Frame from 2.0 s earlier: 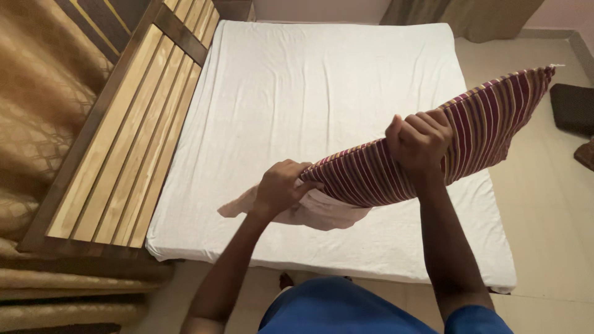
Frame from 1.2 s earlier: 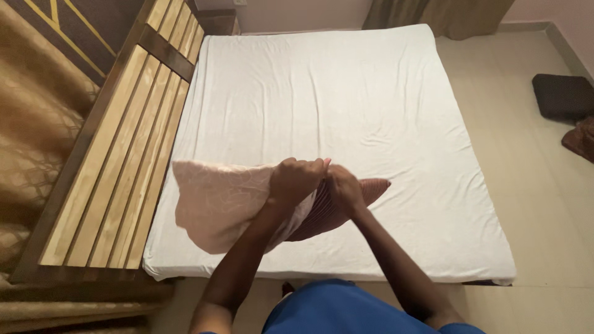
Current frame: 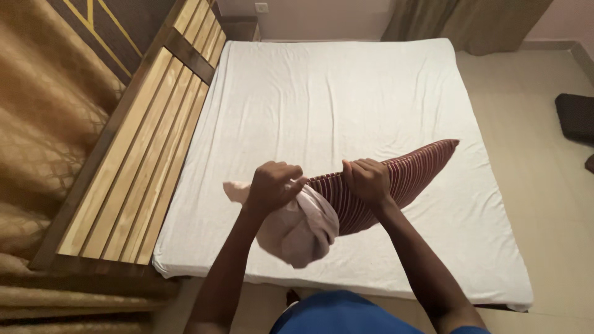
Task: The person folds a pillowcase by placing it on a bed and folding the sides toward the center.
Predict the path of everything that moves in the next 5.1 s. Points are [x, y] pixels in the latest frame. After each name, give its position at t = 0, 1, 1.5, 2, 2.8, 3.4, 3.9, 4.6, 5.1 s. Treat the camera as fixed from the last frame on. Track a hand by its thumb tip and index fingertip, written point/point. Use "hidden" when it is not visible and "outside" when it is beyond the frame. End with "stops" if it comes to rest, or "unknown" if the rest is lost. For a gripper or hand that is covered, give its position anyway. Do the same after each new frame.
maroon striped pillow: [371, 190] [366, 182] [373, 142] [348, 129] stops
pale pink pillowcase: [295, 227] [271, 210] [272, 218] [315, 175] [342, 179] [337, 180] [358, 199] [327, 189] [321, 197]
left hand: [305, 177]/[296, 178] [258, 174]/[249, 177] [263, 160]/[258, 172] [301, 159]/[289, 138] [291, 146]/[286, 138] [335, 171]/[337, 142] [358, 169]/[357, 140] [320, 159]/[315, 157] [331, 178]/[308, 162]
right hand: [344, 160]/[351, 175] [395, 143]/[390, 169] [408, 88]/[411, 89] [323, 159]/[328, 142] [412, 135]/[410, 140] [346, 161]/[351, 149] [370, 166]/[370, 152] [348, 155]/[353, 144] [332, 176]/[334, 162]

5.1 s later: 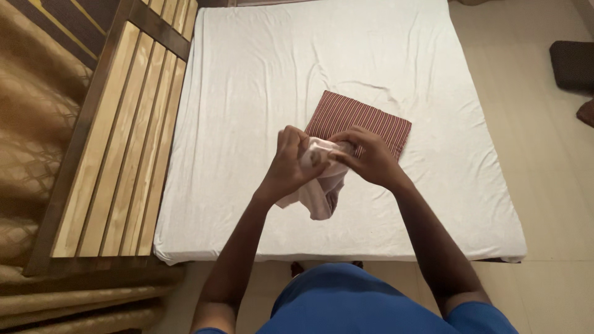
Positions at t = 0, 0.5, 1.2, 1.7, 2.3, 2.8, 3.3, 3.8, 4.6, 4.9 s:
pale pink pillowcase: [320, 181] [328, 184] [339, 169] [333, 191] [343, 171] [326, 181] [344, 165] [332, 152] [343, 172] [330, 178]
left hand: [330, 160]/[304, 145] [311, 146]/[299, 147] [311, 144]/[309, 145] [340, 158]/[340, 137] [317, 144]/[319, 135] [334, 157]/[324, 139] [291, 141]/[290, 142] [267, 134]/[268, 125] [273, 154]/[280, 152] [273, 149]/[282, 143]
right hand: [331, 158]/[331, 143] [349, 133]/[349, 131] [374, 128]/[376, 120] [343, 152]/[342, 132] [362, 133]/[372, 122] [369, 124]/[369, 121] [394, 103]/[405, 103] [415, 98]/[423, 94] [427, 121]/[427, 128] [411, 124]/[407, 129]

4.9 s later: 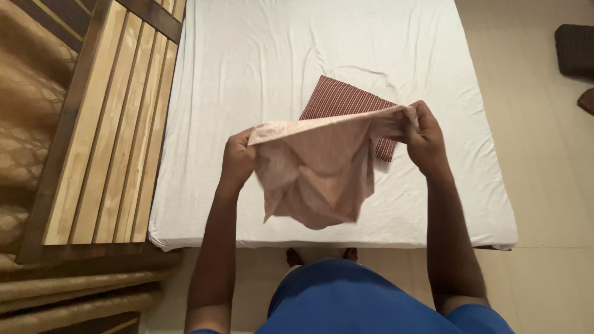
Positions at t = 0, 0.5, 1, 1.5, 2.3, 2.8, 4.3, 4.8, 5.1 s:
pale pink pillowcase: [320, 167] [324, 147] [348, 153] [382, 166] [398, 154] [406, 136] [345, 81] [335, 89] [338, 85]
left hand: [262, 137]/[272, 130] [266, 140]/[271, 112] [285, 139]/[289, 135] [313, 145]/[320, 133] [338, 129]/[346, 120] [353, 100]/[361, 95] [308, 66]/[312, 65] [299, 80]/[303, 77] [300, 81]/[306, 75]
right hand: [405, 112]/[401, 118] [409, 117]/[413, 117] [420, 122]/[420, 127] [452, 122]/[451, 126] [479, 119]/[474, 123] [486, 109]/[482, 116] [418, 71]/[413, 76] [395, 65]/[397, 66] [387, 60]/[389, 59]

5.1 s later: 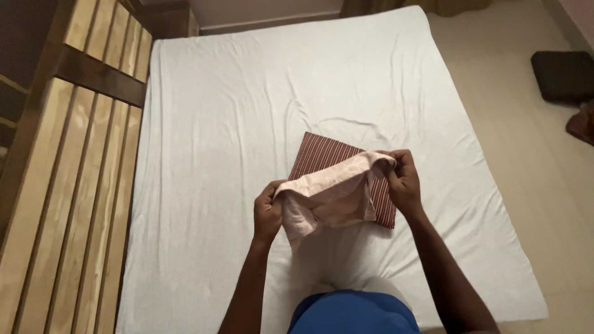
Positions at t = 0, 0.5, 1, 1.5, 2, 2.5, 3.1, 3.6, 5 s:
pale pink pillowcase: [329, 193] [350, 198] [385, 195] [411, 186] [410, 190] [401, 201] [377, 202] [371, 190] [416, 120]
left hand: [282, 190]/[288, 183] [310, 195]/[317, 184] [344, 185]/[348, 175] [374, 168]/[375, 158] [363, 176]/[365, 168] [356, 186]/[359, 178] [324, 181]/[331, 174] [320, 169]/[326, 165] [318, 145]/[313, 151]
right hand: [385, 161]/[388, 159] [395, 180]/[407, 163] [437, 167]/[439, 164] [459, 161]/[459, 162] [453, 167]/[453, 163] [455, 169]/[453, 174] [429, 172]/[427, 171] [444, 158]/[440, 147] [528, 117]/[519, 113]

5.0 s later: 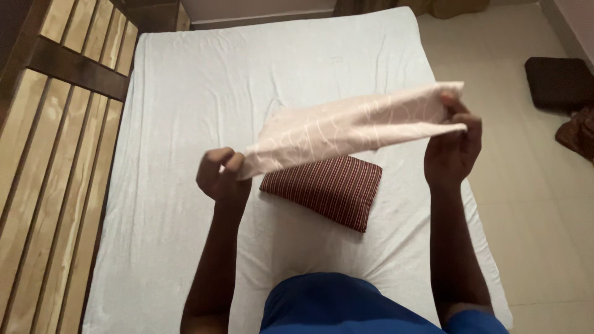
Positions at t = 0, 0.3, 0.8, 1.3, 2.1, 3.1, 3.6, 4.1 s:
pale pink pillowcase: [343, 130] [322, 143] [310, 171] [309, 166] [309, 170] [324, 172] [308, 205] [330, 110]
left hand: [248, 151]/[239, 157] [269, 186]/[270, 181] [274, 216]/[274, 210] [282, 194]/[282, 186] [315, 207]/[305, 191] [265, 191]/[267, 186] [251, 177]/[258, 169] [246, 120]/[246, 107]
right hand: [456, 133]/[449, 128] [397, 171]/[392, 165] [372, 208]/[370, 202] [360, 204]/[360, 200] [339, 192]/[332, 187] [416, 165]/[422, 141] [379, 143]/[370, 137] [423, 109]/[420, 95]

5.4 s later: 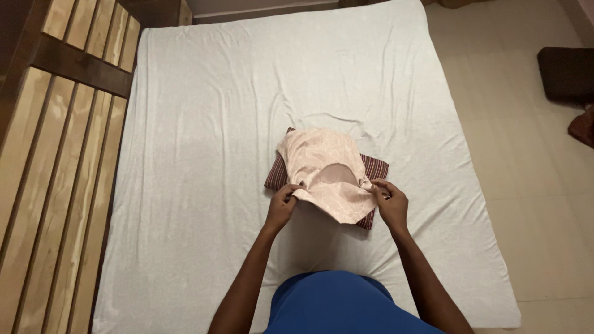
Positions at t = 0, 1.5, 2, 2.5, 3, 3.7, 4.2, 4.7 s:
pale pink pillowcase: [327, 173] [319, 162] [317, 177] [316, 179] [335, 175] [307, 197] [328, 121] [316, 164]
left hand: [297, 195]/[303, 189] [326, 201]/[317, 176] [312, 191]/[315, 184] [319, 199]/[307, 181] [285, 176]/[283, 177] [261, 163]/[273, 156] [261, 144]/[261, 130] [272, 182]/[274, 175]
right hand: [374, 187]/[373, 181] [332, 172]/[335, 163] [319, 192]/[322, 178] [329, 193]/[330, 183] [376, 154]/[386, 149] [364, 152]/[353, 147] [392, 143]/[383, 126] [346, 208]/[345, 203]

